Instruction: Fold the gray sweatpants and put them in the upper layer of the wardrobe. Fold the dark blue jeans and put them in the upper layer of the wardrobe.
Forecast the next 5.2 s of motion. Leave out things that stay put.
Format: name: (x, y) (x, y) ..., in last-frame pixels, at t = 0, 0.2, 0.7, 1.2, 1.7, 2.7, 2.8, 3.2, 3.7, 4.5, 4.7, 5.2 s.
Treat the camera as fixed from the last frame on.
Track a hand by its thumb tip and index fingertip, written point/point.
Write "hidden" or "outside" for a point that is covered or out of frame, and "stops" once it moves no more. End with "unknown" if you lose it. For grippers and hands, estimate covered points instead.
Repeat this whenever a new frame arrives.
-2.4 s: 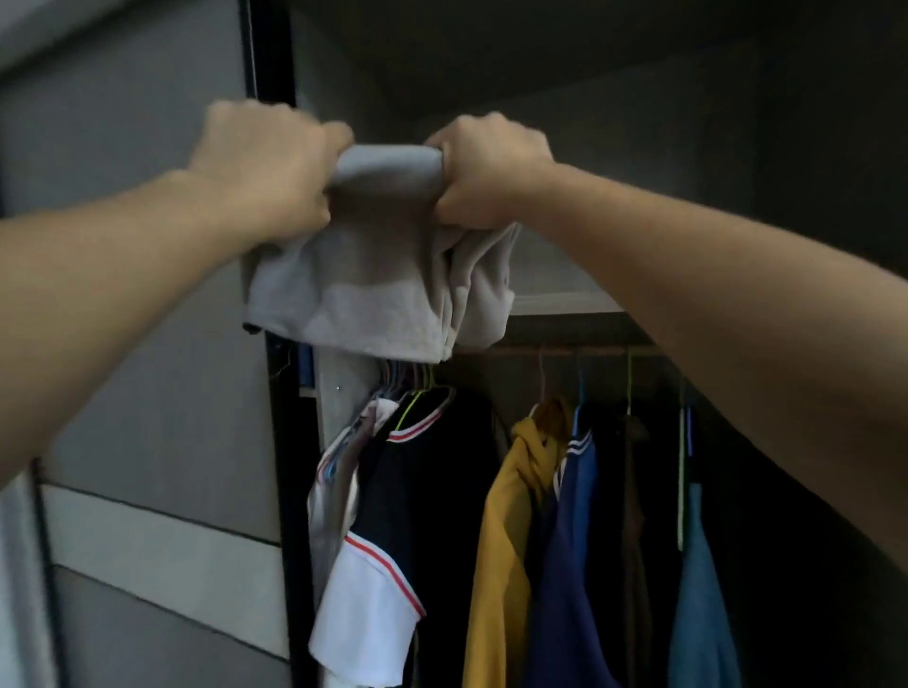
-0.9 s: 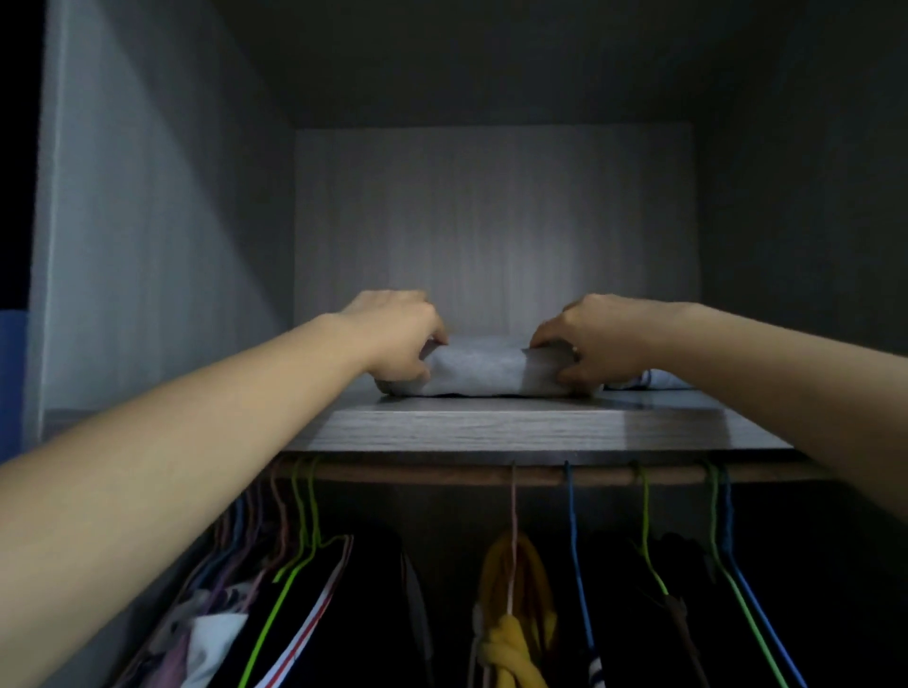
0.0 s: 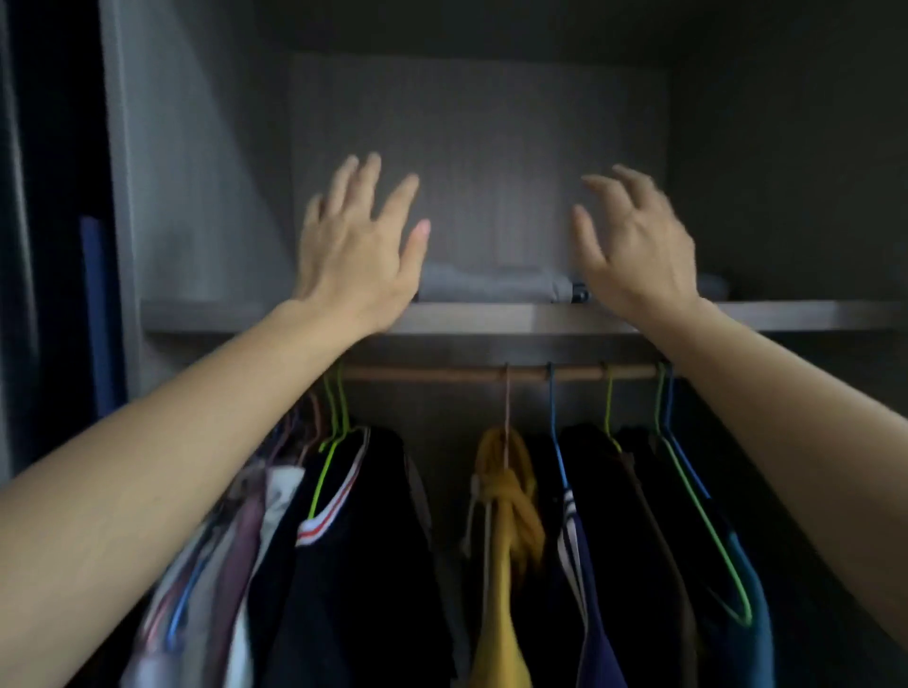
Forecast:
left hand: (419, 223)/(405, 176) (427, 370)/(407, 308) (656, 657)/(607, 533) unknown
right hand: (577, 209)/(590, 177) (563, 368)/(589, 301) outside unknown

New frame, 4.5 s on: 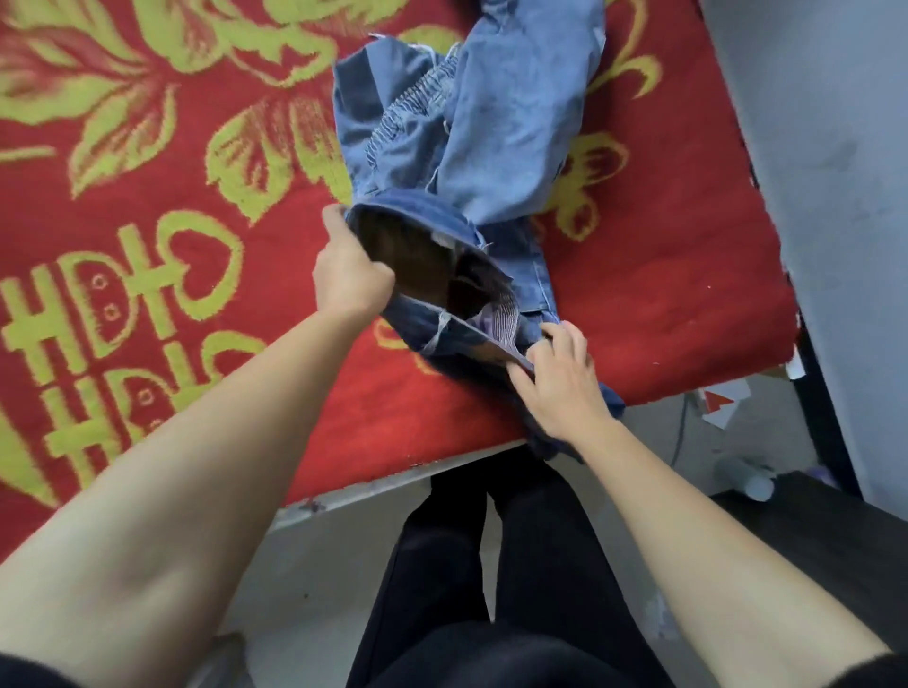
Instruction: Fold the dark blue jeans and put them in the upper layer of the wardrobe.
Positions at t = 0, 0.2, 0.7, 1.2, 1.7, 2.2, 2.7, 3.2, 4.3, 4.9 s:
dark blue jeans: (461, 305) (411, 324) (247, 364) hidden hidden hidden hidden hidden (61, 417) (232, 380)
left hand: (366, 271)/(349, 221) (247, 329)/(243, 290) outside unknown
right hand: (513, 370)/(532, 367) (470, 319)/(498, 312) (9, 83)/outside unknown

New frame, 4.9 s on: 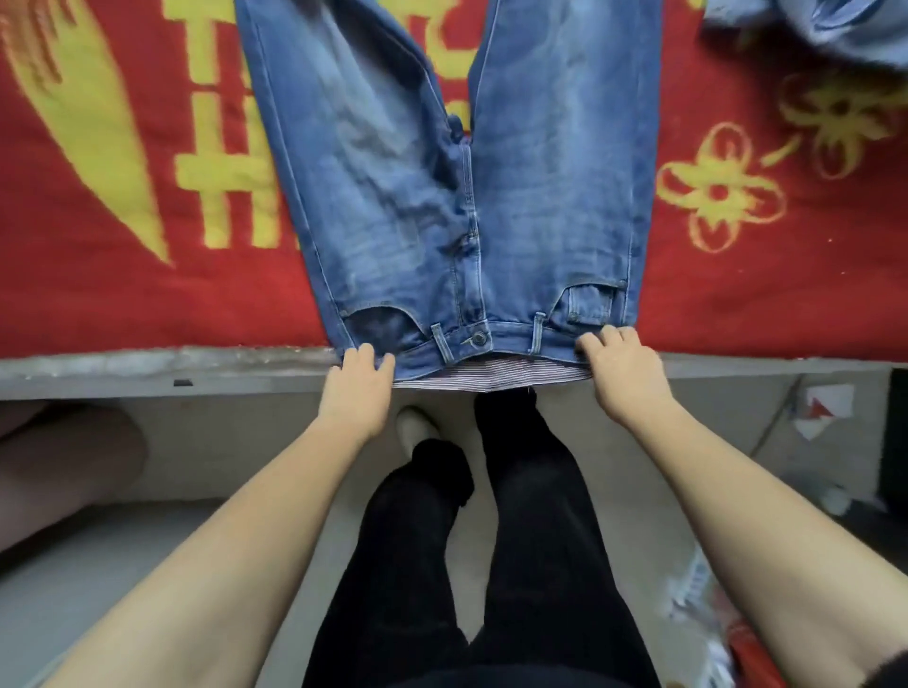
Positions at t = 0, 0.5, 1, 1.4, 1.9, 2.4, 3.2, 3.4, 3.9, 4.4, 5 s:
dark blue jeans: (475, 163) (468, 161) (475, 183) (474, 167) (471, 162) (462, 163) (563, 104) (563, 115) (571, 76) (549, 50) (551, 15)
left hand: (372, 398)/(382, 355) (446, 377)/(429, 337) (431, 383)/(447, 371) (426, 373)/(445, 345) (305, 214)/(289, 214) (324, 171)/(318, 163) (655, 111)/(640, 102) (641, 136)/(619, 126) (513, 18)/outside outside outside
right hand: (605, 371)/(590, 346) (533, 365)/(547, 323) (546, 375)/(544, 362) (549, 378)/(531, 346) (391, 314)/(397, 287) (350, 324)/(363, 306) (649, 286)/(647, 301) (632, 303)/(641, 317) (621, 125)/(638, 82) (562, 78)/(546, 51) (545, 64)/(540, 62)

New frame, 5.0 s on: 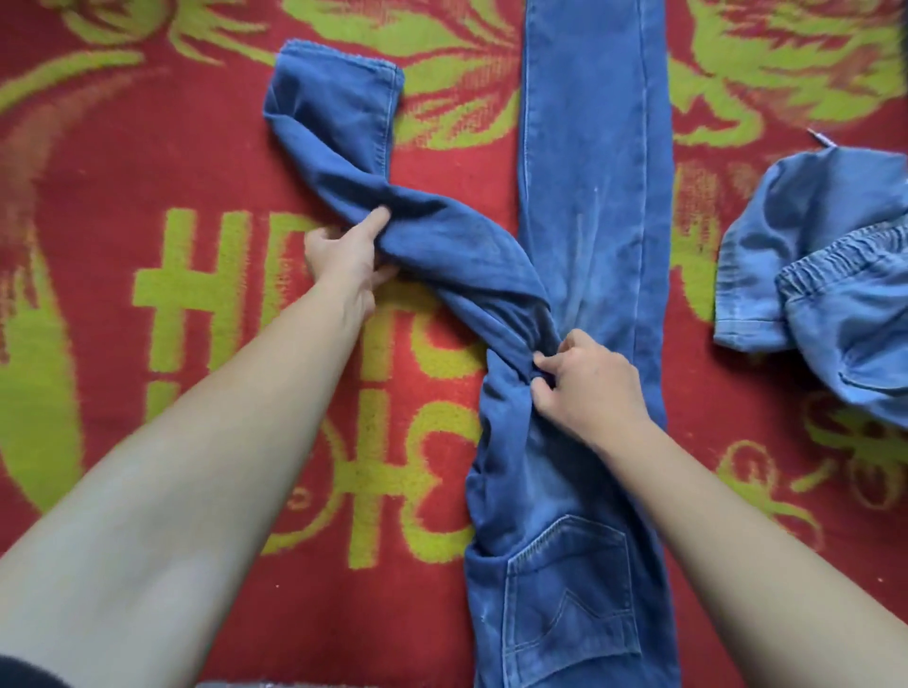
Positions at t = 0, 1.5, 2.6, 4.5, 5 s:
dark blue jeans: (546, 312) (590, 303) (562, 343) (575, 311) (573, 280)
left hand: (390, 213)/(352, 224) (597, 197)/(583, 190) (502, 353)/(472, 381) (499, 147)/(483, 104) (499, 146)/(483, 104)
right hand: (539, 376)/(534, 363) (706, 258)/(703, 250) (693, 367)/(689, 377) outside outside

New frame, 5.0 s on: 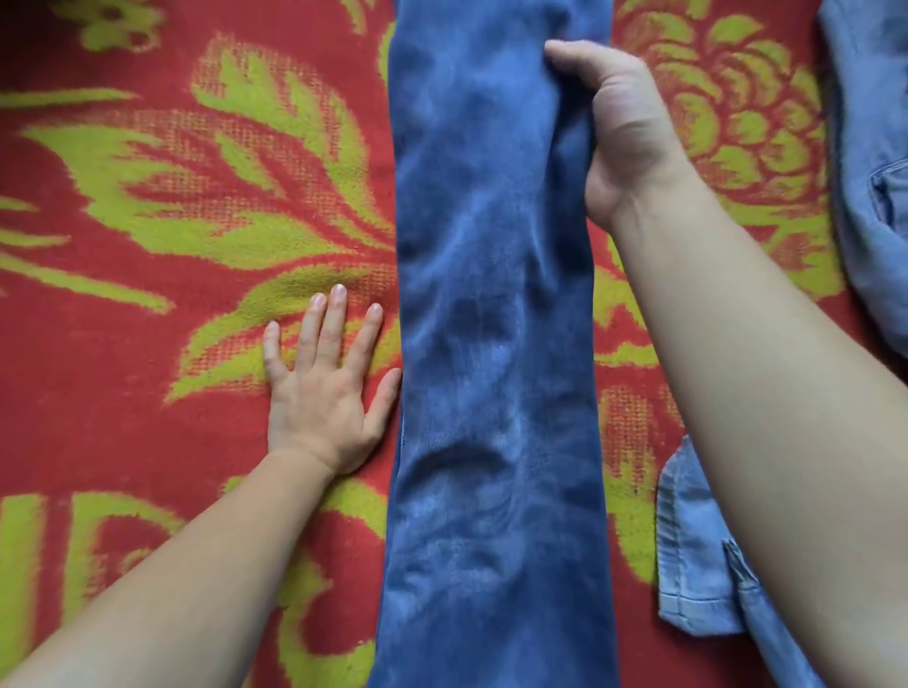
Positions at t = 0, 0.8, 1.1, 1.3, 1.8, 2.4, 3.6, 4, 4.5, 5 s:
dark blue jeans: (497, 496) (479, 491) (479, 491) (479, 491) (479, 491) (491, 578) outside (451, 601) (456, 622) (449, 653)
left hand: (390, 368)/(370, 308) (392, 367)/(372, 307) (379, 362)/(362, 319) (431, 669)/(378, 581) outside outside outside outside outside outside
right hand: (533, 76)/(515, 74) (436, 364)/(474, 288) (477, 494)/(498, 425) outside/(519, 649) outside outside outside outside outside outside

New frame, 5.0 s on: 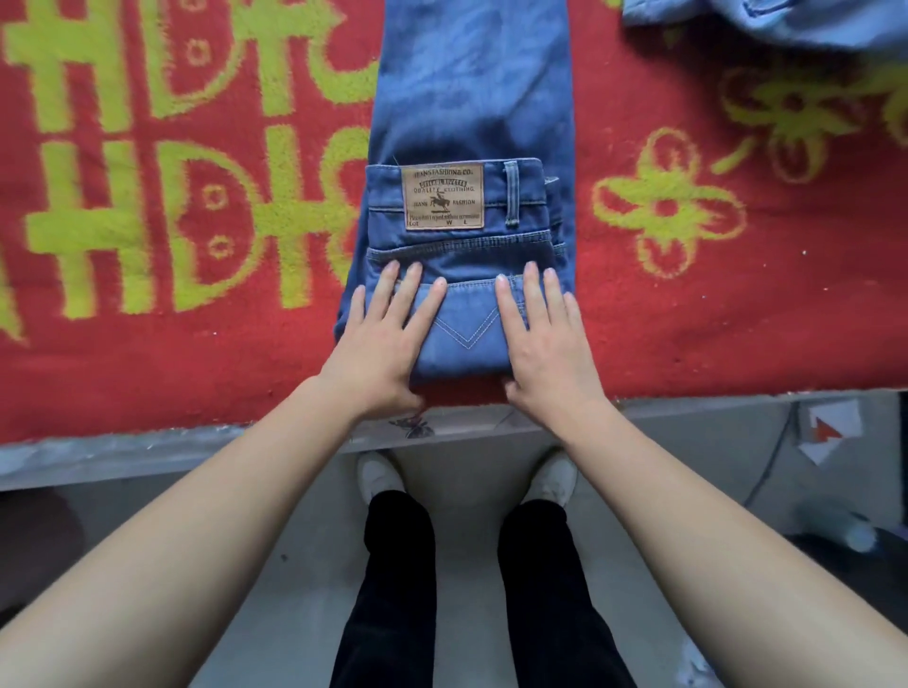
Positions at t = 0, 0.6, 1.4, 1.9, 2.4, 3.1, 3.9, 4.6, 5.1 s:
dark blue jeans: (461, 241) (476, 248) (487, 157) (488, 179) (478, 224) (476, 116) (470, 168) (474, 229) (424, 124)
left hand: (426, 397)/(437, 278) (408, 418)/(435, 358) outside/(370, 26) outside/(365, 18) outside outside (431, 3)/outside (416, 126)/(425, 65) outside
right hand: (516, 376)/(510, 280) (573, 416)/(558, 356) outside outside outside outside outside (540, 107)/(520, 57) outside

